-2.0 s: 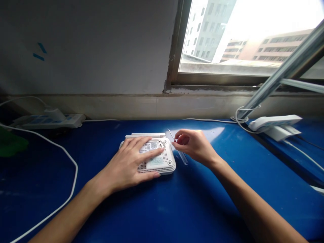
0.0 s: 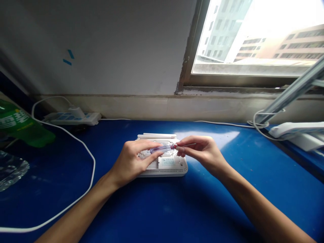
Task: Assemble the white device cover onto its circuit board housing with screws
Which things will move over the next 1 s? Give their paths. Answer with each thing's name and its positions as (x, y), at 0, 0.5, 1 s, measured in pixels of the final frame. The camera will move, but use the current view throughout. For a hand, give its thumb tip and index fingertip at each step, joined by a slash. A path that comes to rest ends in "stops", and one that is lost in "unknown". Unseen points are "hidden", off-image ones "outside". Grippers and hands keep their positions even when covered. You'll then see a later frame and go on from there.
screwdriver with clear purple handle and red collar: (173, 146) (176, 145) (194, 132)
left hand: (162, 153)/(164, 147) (167, 155)/(156, 148) (160, 148)/(158, 139)
right hand: (179, 151)/(177, 146) (178, 148)/(177, 143) (192, 131)/(187, 128)

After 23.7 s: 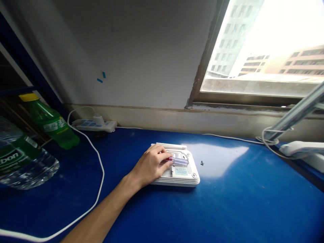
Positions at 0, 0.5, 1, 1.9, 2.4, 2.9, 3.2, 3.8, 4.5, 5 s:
screwdriver with clear purple handle and red collar: (171, 159) (171, 159) (169, 159) (215, 150) (226, 143) (225, 145) (219, 145) (216, 144) (201, 143) (195, 142)
small black screw: hidden hidden hidden hidden hidden hidden hidden (202, 163) (189, 155) (189, 154)
left hand: (172, 162)/(174, 158) (172, 162)/(174, 157) (170, 163)/(174, 157) (200, 160)/(198, 137) (199, 170)/(197, 157) (218, 177)/(206, 165) (213, 176)/(204, 165) (208, 171)/(202, 161) (178, 185)/(175, 151) (177, 186)/(174, 151)

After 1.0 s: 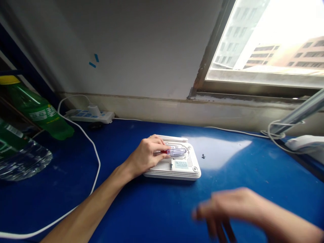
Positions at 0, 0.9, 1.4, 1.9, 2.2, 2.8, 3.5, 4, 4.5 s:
screwdriver with clear purple handle and red collar: (169, 152) (219, 143) (230, 137) (229, 138) (223, 138) (220, 137) (204, 136) (197, 134) (191, 135)
small black screw: hidden hidden hidden hidden hidden (203, 156) (190, 149) (190, 148) hidden
left hand: (169, 156)/(174, 150) (203, 154)/(201, 129) (201, 164)/(198, 150) (221, 171)/(207, 159) (216, 171)/(205, 159) (210, 166)/(203, 155) (178, 179)/(175, 143) stops
right hand: (206, 201)/(186, 181) (220, 144)/(214, 143) (232, 138)/(230, 133) (226, 135)/(227, 131) (222, 136)/(221, 130) (219, 137)/(221, 133) (201, 136)/(207, 131) (192, 138)/(195, 125) (187, 138)/(190, 121)

